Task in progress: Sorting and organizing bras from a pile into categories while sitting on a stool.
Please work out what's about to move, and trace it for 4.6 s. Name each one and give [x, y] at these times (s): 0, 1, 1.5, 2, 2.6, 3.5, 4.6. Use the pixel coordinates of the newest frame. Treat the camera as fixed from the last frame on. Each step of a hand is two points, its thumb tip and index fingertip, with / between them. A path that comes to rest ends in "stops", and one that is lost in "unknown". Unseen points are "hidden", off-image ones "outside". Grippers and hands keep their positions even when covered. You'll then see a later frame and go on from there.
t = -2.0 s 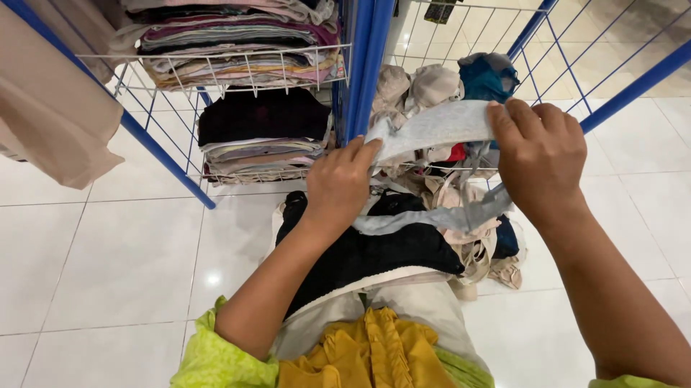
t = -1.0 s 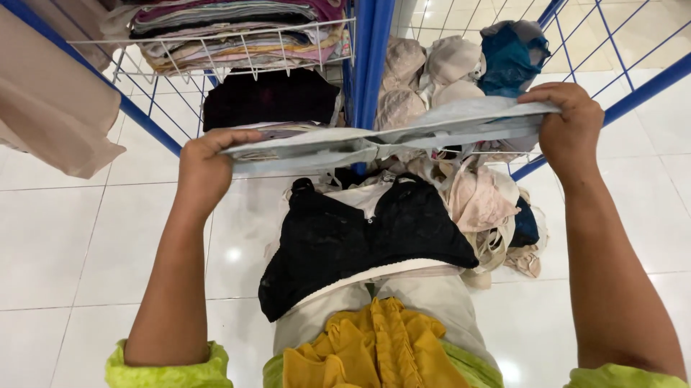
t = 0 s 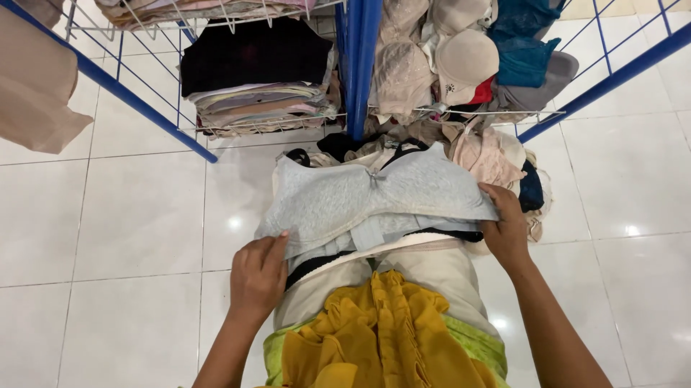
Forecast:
pale pink soft bra: [483, 156] [483, 156] [483, 156] [483, 156] [499, 160] outside [383, 135]
left hand: [276, 255]/[285, 231] [349, 221]/[354, 191] [361, 213]/[355, 180] [356, 208]/[350, 179] [352, 205]/[347, 178] [361, 208]/[356, 178] [253, 161]/[260, 118]
right hand: [489, 219]/[480, 186] [447, 171]/[448, 172] [440, 147]/[447, 151] [427, 165]/[432, 144] [502, 183]/[504, 185] outside [567, 39]/[573, 37]

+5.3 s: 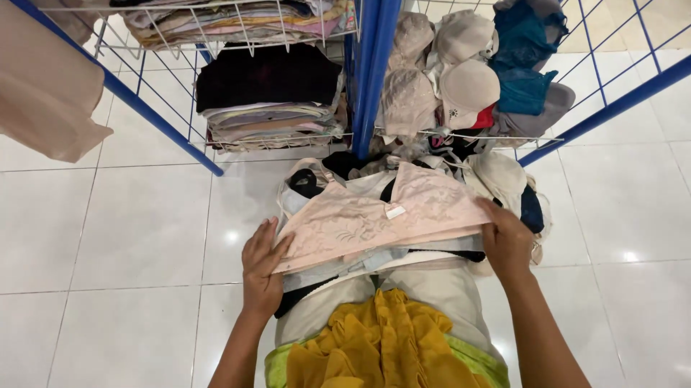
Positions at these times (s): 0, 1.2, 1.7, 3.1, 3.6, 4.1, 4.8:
cream padded bra: [498, 179] [498, 179] [491, 178] [537, 80] [395, 144] [373, 214] [366, 218]
left hand: [274, 259]/[292, 234] [325, 196]/[316, 184] [333, 199]/[330, 191] [396, 196]/[372, 143] [296, 206]/[297, 179] [310, 265]/[307, 224] [288, 256]/[303, 227]
right hand: [488, 221]/[479, 202] [407, 222]/[426, 173] [492, 206]/[503, 195] outside [540, 114]/[539, 111] [484, 219]/[477, 207] [437, 232]/[436, 194]

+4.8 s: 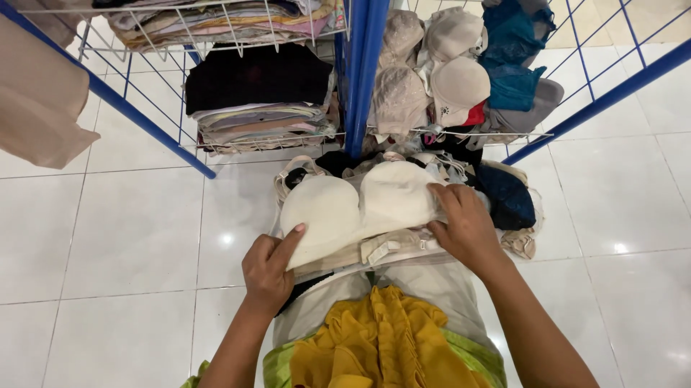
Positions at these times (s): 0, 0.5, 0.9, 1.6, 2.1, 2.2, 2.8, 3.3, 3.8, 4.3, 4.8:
cream padded bra: [362, 213] [387, 188] [372, 221] [371, 211] [371, 206] [374, 204] [374, 208] [373, 205] [355, 211] stops
navy lace bra with black band: [505, 196] [505, 196] [505, 196] [505, 196] [505, 196] [505, 196] [505, 196] [508, 186] [519, 168] [518, 211] [615, 217]
left hand: [284, 253]/[299, 223] [266, 227]/[280, 207] [278, 269]/[292, 244] [354, 232]/[344, 197] [396, 169]/[401, 175] [396, 168]/[403, 175] [381, 168]/[386, 175] [378, 162]/[385, 167] [372, 162]/[379, 167] [372, 158]/[379, 163] [376, 154]/[382, 156]
right hand: [432, 225]/[430, 189] [486, 168]/[503, 140] [467, 230]/[454, 190] [395, 153]/[414, 162] [405, 138]/[406, 156] [407, 135]/[407, 153] [477, 173]/[481, 175] [502, 210]/[504, 205] [559, 180]/[559, 170] [557, 269]/[558, 259] outside

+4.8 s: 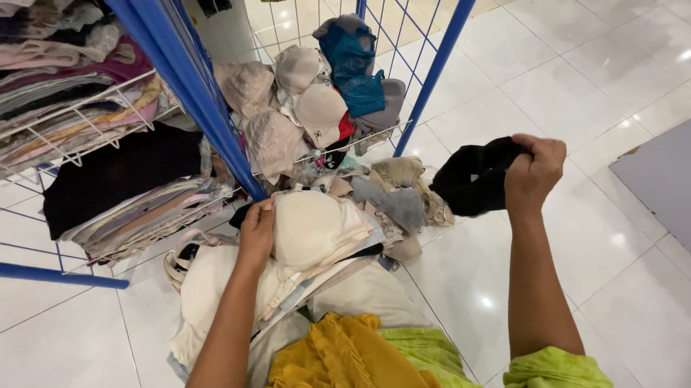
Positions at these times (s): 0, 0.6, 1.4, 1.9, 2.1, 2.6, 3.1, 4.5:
navy lace bra with black band: [477, 178] [380, 105] [373, 137] [318, 166] [210, 160] [277, 261] [269, 263] [280, 250]
gray bra with pale pink band: [394, 203] [394, 203] [394, 203] [394, 203] [394, 203] [394, 203] [394, 203] [379, 193]
left hand: [270, 204]/[278, 203] [286, 199]/[241, 153] [303, 248]/[282, 222] [163, 251]/[150, 237] [48, 298]/[34, 270] [183, 378]/[182, 338] [187, 342]/[166, 319] [230, 257]/[219, 243]
right hand: [530, 159]/[514, 144] [502, 46]/[494, 18] unknown

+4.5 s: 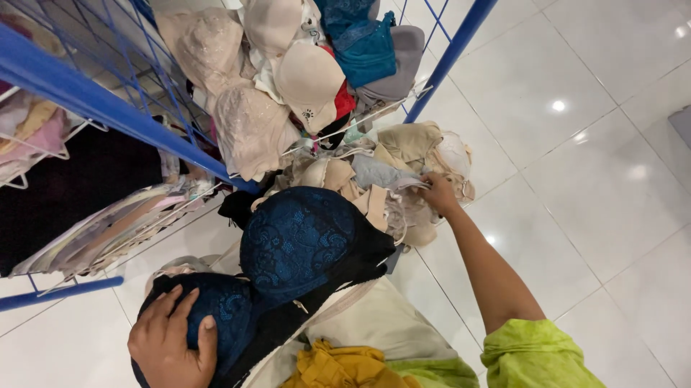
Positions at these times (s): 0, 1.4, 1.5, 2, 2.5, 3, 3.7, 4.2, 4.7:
gray bra with pale pink band: [387, 175] [436, 142] [428, 158] outside [216, 366] [83, 319] [234, 329] [259, 290] [261, 283]
left hand: [209, 311]/[194, 290] [206, 338]/[185, 318] [206, 339]/[183, 319] [152, 368]/[131, 342] outside outside outside/[167, 382] [207, 326]/[194, 301] [190, 341]/[176, 316]
right hand: [414, 191]/[420, 182] [482, 78]/[475, 73] [463, 91]/[457, 82] [208, 359]/[181, 371] [344, 272]/[308, 267] [290, 167]/[210, 157] [343, 283]/[292, 281] [316, 246]/[313, 205] [422, 185]/[424, 185]

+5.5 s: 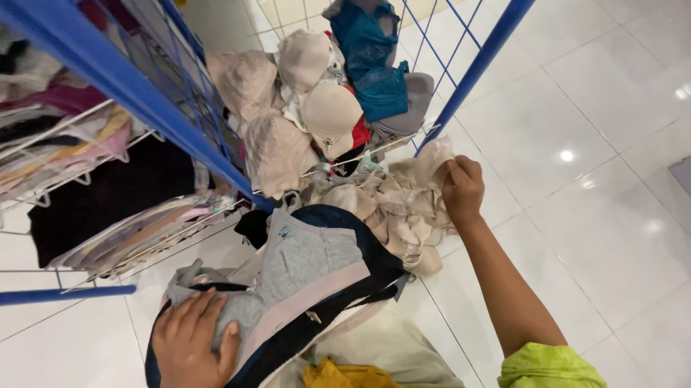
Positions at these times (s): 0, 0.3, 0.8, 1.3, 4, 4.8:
peach bra with white lace: [432, 167] [415, 139] [228, 286] [163, 302] [242, 345] [242, 345]
off-white and beige bra: hidden hidden hidden hidden [377, 199] [410, 186]
left hand: [232, 322]/[220, 298] [249, 322]/[232, 299] [205, 303]/[132, 285] outside/[10, 374] outside outside
right hand: [451, 170]/[449, 162] [452, 141]/[445, 135] [286, 276]/[264, 301] [345, 174]/[330, 180] [400, 209]/[397, 189] [428, 179]/[423, 164]

